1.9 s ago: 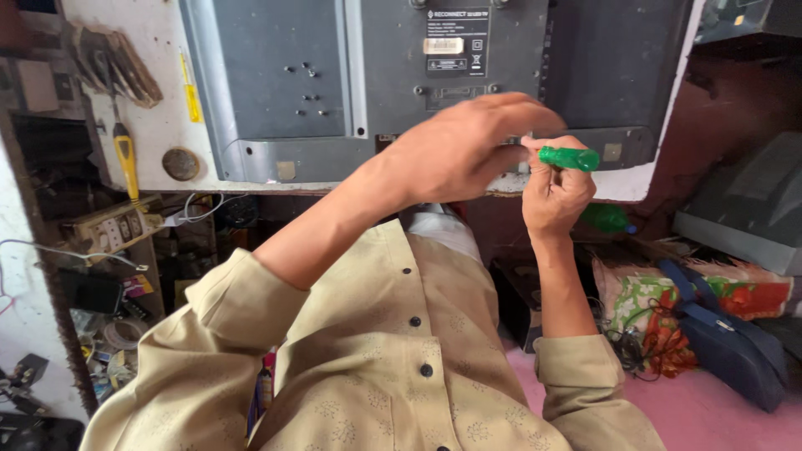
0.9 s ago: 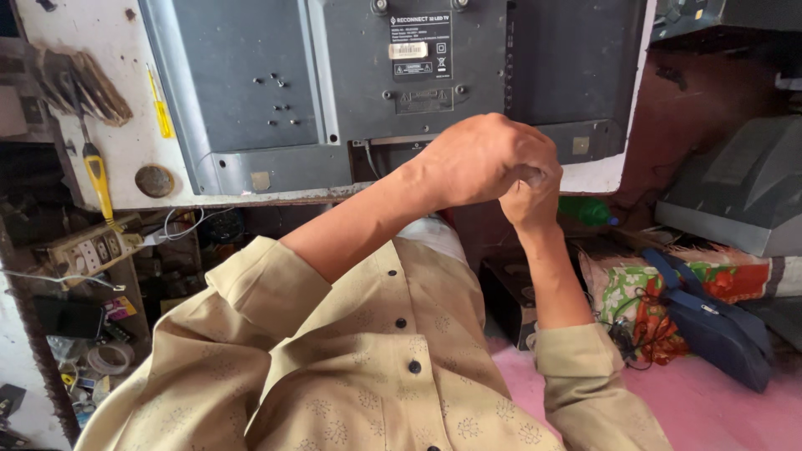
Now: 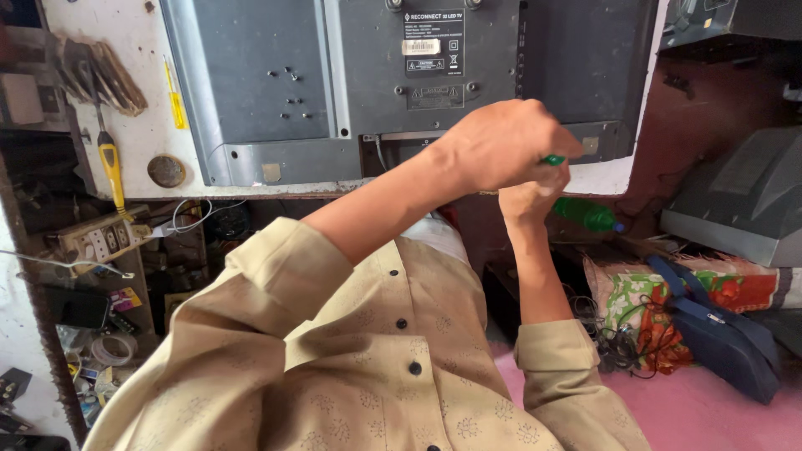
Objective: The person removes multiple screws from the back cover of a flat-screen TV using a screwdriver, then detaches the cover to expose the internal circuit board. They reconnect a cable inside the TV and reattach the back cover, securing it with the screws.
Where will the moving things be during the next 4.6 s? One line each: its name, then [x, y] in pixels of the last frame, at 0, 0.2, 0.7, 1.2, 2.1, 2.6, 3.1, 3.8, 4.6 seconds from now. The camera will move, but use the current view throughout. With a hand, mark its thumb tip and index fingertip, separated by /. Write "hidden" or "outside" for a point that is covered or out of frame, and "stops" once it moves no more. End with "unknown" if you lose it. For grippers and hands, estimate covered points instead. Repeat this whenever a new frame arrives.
green-handled screwdriver: [550, 160] [547, 165] [562, 148] [566, 163] [567, 154] [551, 149] [553, 141] [557, 169] [684, 144]
small black screw: hidden hidden hidden hidden hidden hidden [493, 145] [476, 160] [291, 101]
left hand: [546, 170]/[547, 155] [559, 187]/[575, 160] [560, 180]/[551, 144] [549, 176]/[555, 161] [561, 182]/[561, 150] [585, 181]/[542, 127] [443, 152]/[434, 141] [467, 152]/[479, 154] [295, 106]/[290, 86]
right hand: [509, 141]/[524, 140] [506, 144]/[519, 139] [508, 134]/[528, 129] [516, 133]/[536, 120] [509, 137]/[528, 126] [511, 144]/[529, 120] [518, 145]/[537, 118] [516, 165]/[544, 147] [661, 138]/[728, 124]

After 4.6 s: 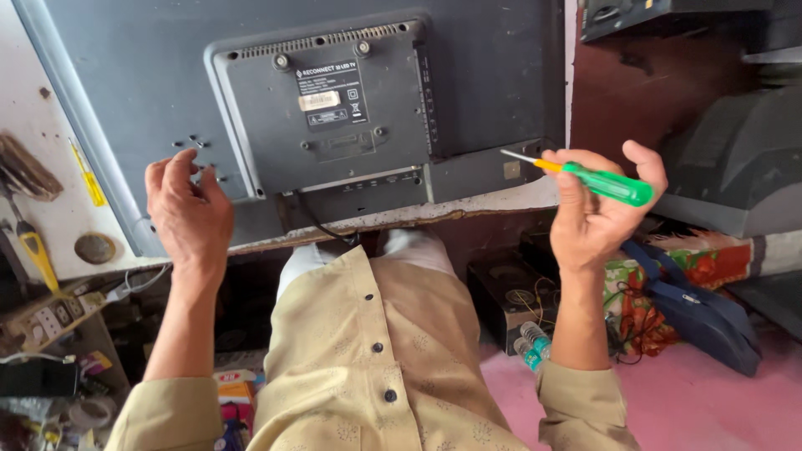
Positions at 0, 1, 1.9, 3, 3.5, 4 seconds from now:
green-handled screwdriver: [581, 175] [612, 157] hidden [599, 152] [599, 150] [590, 153]
left hand: [204, 173]/[194, 155] [367, 180]/[366, 169] [555, 160]/[582, 138] [594, 187]/[617, 138] [578, 180]/[602, 140] [493, 198]/[499, 186]
right hand: [560, 171]/[619, 153] [593, 161]/[649, 150] [611, 158]/[592, 160] [554, 154]/[574, 137] [558, 152]/[565, 143] [551, 143]/[570, 127]

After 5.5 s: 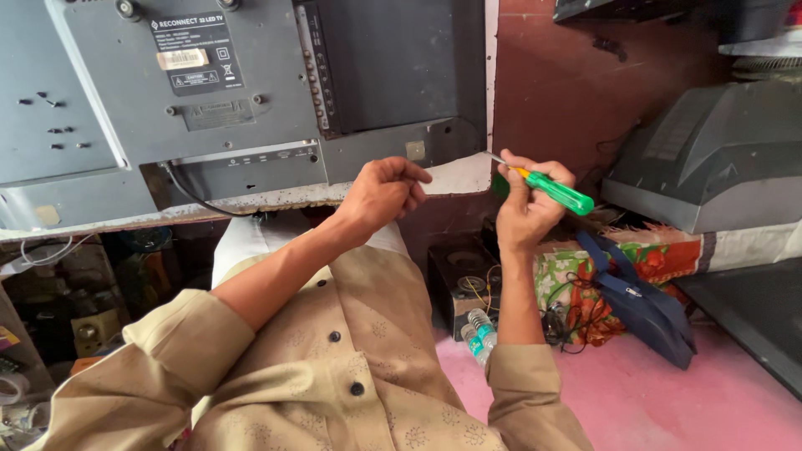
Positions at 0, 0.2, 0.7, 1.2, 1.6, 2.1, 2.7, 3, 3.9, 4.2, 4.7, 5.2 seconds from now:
green-handled screwdriver: [539, 182] [535, 177] [520, 178] [530, 177] [511, 161] [539, 168] [525, 168] [525, 167] [527, 158] [524, 159] [525, 163] [530, 158]
left hand: [401, 190]/[425, 183] [401, 199]/[423, 199] [504, 192]/[545, 147] [532, 181]/[524, 165] [535, 203]/[548, 185] [555, 202]/[530, 153] [434, 145]/[437, 150] [415, 190]/[434, 180] [419, 197]/[442, 199] [420, 198]/[443, 198] [417, 201]/[440, 201] [413, 204]/[436, 201]
right hand: [515, 168]/[539, 166] [508, 163]/[529, 160] [497, 157]/[505, 154] [489, 151]/[496, 146] [494, 162]/[494, 136] [493, 144]/[513, 131] [500, 152]/[510, 139] [495, 150]/[512, 138] [500, 148]/[516, 136] [495, 146]/[510, 139] [496, 146]/[512, 133] [502, 155]/[519, 135]

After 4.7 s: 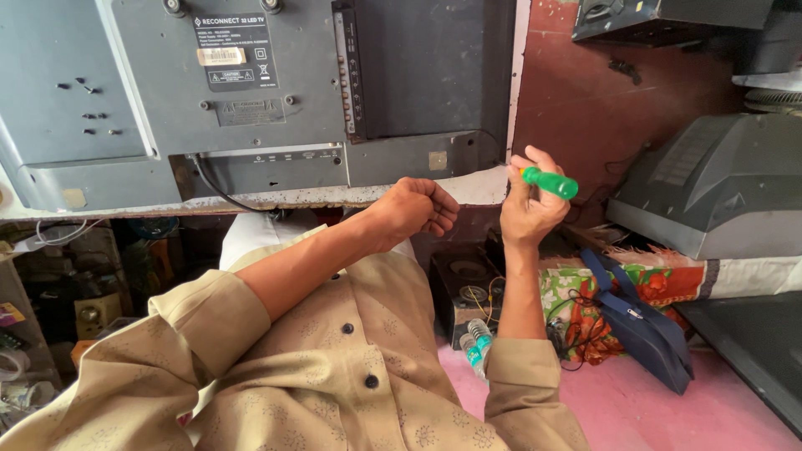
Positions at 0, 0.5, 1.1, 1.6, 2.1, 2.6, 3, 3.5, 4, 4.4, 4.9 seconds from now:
green-handled screwdriver: [539, 179] [544, 174] [572, 194] [517, 169] [370, 83] [461, 85] [414, 23] outside stops
grey plastic TV back cover: [241, 99] [241, 99] [241, 99] [241, 99] [241, 99] [241, 99] [241, 99] [241, 99] [269, 99] [272, 104] [305, 144]
small black screw: hidden hidden [506, 166] [428, 163] [269, 142] [89, 119] hidden hidden hidden hidden hidden
left hand: [430, 208]/[452, 210] [426, 211]/[448, 210] [437, 206]/[460, 202] [410, 158]/[423, 157] [85, 127]/[87, 124] [79, 128]/[82, 111] [77, 203]/[54, 154] [107, 209]/[64, 152] [92, 208]/[62, 154] [93, 217]/[66, 168] [96, 219]/[74, 207]
right hand: [512, 161]/[529, 150] [517, 170]/[535, 152] [543, 181]/[573, 167] [484, 162]/[517, 147] [350, 87]/[372, 60] [451, 90]/[476, 65] [419, 25]/[422, 11] [359, 98]/[375, 62] [415, 176]/[413, 134] [411, 171]/[409, 140] [410, 194]/[418, 165]

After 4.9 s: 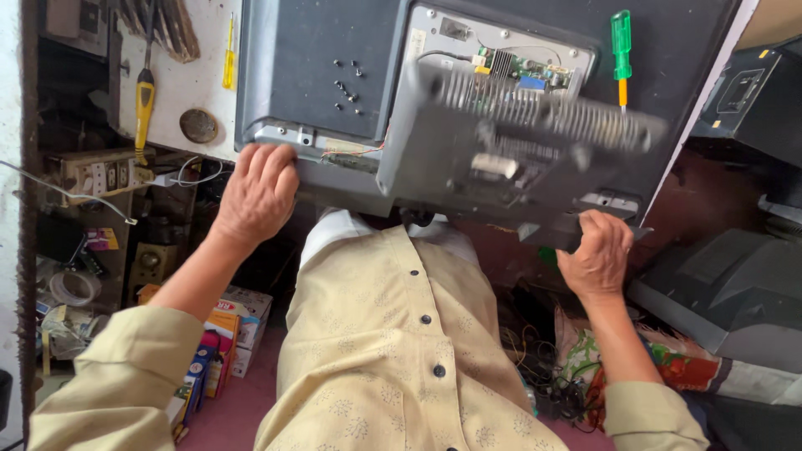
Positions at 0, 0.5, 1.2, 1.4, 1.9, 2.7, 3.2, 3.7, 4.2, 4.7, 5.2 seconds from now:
grey plastic TV back cover: [495, 169] [455, 251] [449, 264] stops
black TV speaker box: hidden hidden hidden hidden hidden outside outside outside outside outside [388, 85]
dusty grey TV speaker box: hidden hidden hidden hidden outside outside outside outside outside [68, 53] [476, 92]
left hand: [291, 181]/[291, 168] [296, 207]/[304, 196] [290, 218]/[300, 202] [296, 222]/[303, 202] [297, 235]/[295, 195] [191, 163]/[181, 149] [90, 142]/[74, 130] outside outside [88, 170]/outside [367, 106]/[392, 37]
right hand: [555, 235]/[581, 213] [548, 246]/[557, 238] [541, 270]/[549, 259] [538, 266]/[544, 258] [559, 277]/[555, 239] [598, 180]/[601, 178] unknown

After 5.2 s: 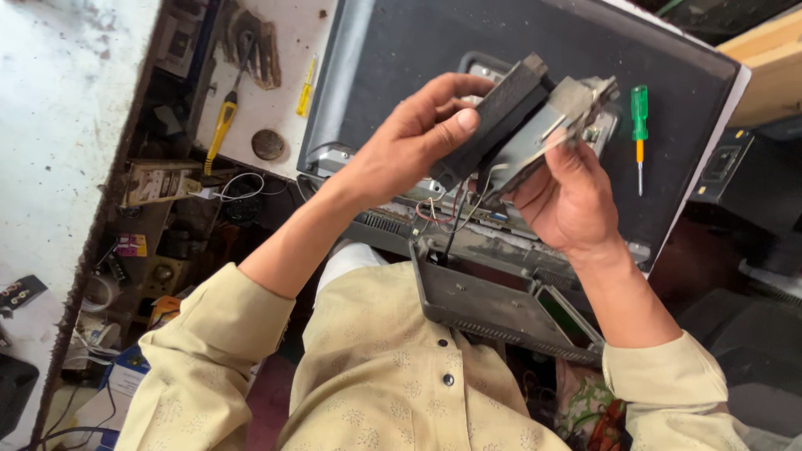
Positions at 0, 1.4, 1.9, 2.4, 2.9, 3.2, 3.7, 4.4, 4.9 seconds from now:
black TV speaker box: [491, 120] [382, 167] [391, 172] [405, 192] [404, 188] stops
dusty grey TV speaker box: [554, 133] [690, 200] [604, 163] stops
left hand: [481, 133]/[493, 85] [383, 170]/[358, 148] [386, 172]/[357, 152] [393, 203]/[376, 182] [388, 194]/[364, 177] [387, 189]/[362, 181] [389, 184]/[367, 180] [371, 178]/[367, 180] [389, 175]/[363, 176]
right hand: [563, 133]/[514, 107] [651, 205]/[656, 202] [579, 169]/[614, 148] [433, 221]/[432, 179] [432, 213]/[430, 176] [432, 211]/[429, 174] [430, 205]/[425, 168] [430, 213]/[422, 177] [436, 211]/[427, 171]

